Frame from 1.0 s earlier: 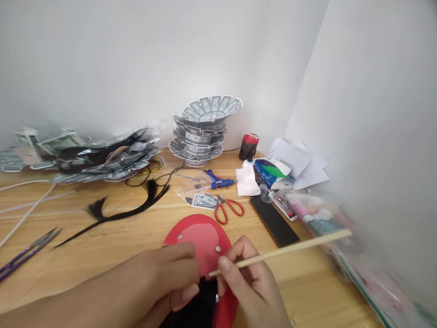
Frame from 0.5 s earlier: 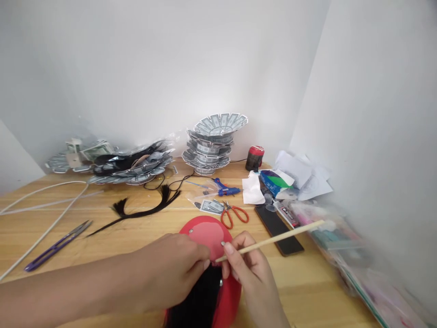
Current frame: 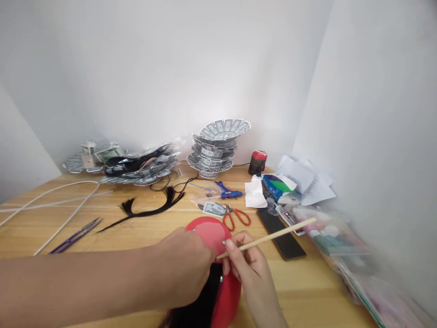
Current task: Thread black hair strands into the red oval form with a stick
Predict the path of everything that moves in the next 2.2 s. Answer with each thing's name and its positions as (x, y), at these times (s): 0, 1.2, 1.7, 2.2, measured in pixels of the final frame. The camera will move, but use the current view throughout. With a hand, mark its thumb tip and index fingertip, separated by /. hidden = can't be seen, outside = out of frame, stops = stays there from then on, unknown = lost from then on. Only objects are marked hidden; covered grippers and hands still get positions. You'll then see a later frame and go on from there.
left hand: (196, 264)/(191, 281) (193, 260)/(201, 281) unknown

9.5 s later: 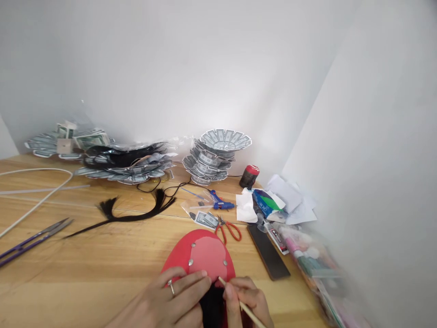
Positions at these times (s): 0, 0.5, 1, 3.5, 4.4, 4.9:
wooden stick: hidden (257, 313) (278, 320) hidden hidden (228, 322)

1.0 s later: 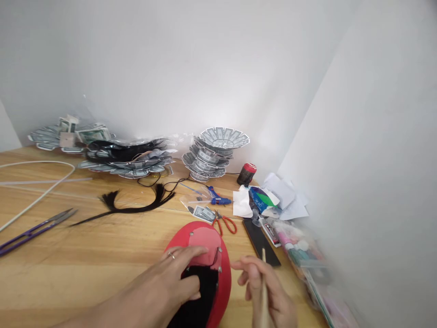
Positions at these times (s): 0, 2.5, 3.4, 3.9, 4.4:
wooden stick: (264, 296) hidden hidden (221, 295) (235, 303)
left hand: (178, 297)/(201, 296) (172, 294)/(195, 311) (179, 232)/(176, 261) (184, 249)/(182, 282) (181, 264)/(175, 288)

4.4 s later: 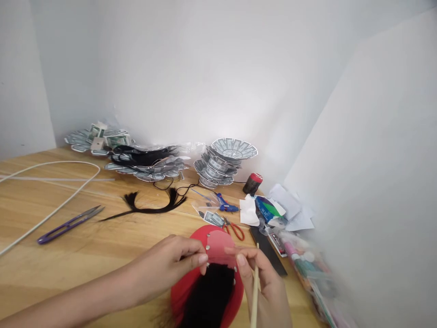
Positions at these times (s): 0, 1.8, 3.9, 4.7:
wooden stick: (255, 293) (276, 300) (235, 223) (183, 215)
left hand: (208, 257)/(202, 278) (191, 199)/(175, 224) (186, 180)/(173, 199) (140, 126)/(131, 140)
right hand: (237, 250)/(228, 256) (254, 254)/(250, 270) (214, 207)/(211, 220) (174, 207)/(173, 203)

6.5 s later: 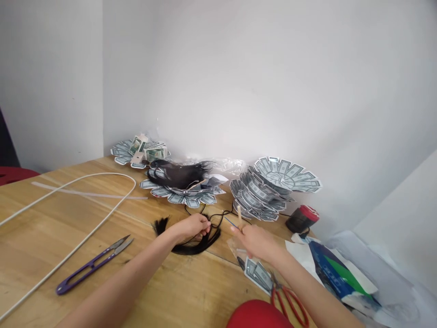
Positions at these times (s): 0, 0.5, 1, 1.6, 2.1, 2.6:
wooden stick: (242, 232) (233, 258) (228, 259) (233, 259) stops
left hand: (216, 226)/(215, 225) (213, 223)/(212, 222) (213, 223)/(212, 221) (210, 225)/(206, 219) (211, 228)/(208, 224) (213, 224)/(211, 221)
right hand: (234, 238)/(237, 234) (224, 262)/(235, 263) (223, 267)/(227, 262) (224, 263)/(226, 258) (223, 260)/(226, 254) (224, 261)/(226, 254)

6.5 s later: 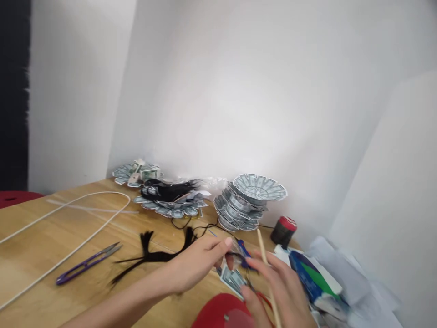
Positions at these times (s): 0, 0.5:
wooden stick: (269, 281) (276, 307)
thin lock of black hair: (236, 256) (248, 274)
left hand: (235, 237)/(231, 269) (253, 273)/(248, 279)
right hand: (241, 286)/(245, 258) (253, 279)/(249, 300)

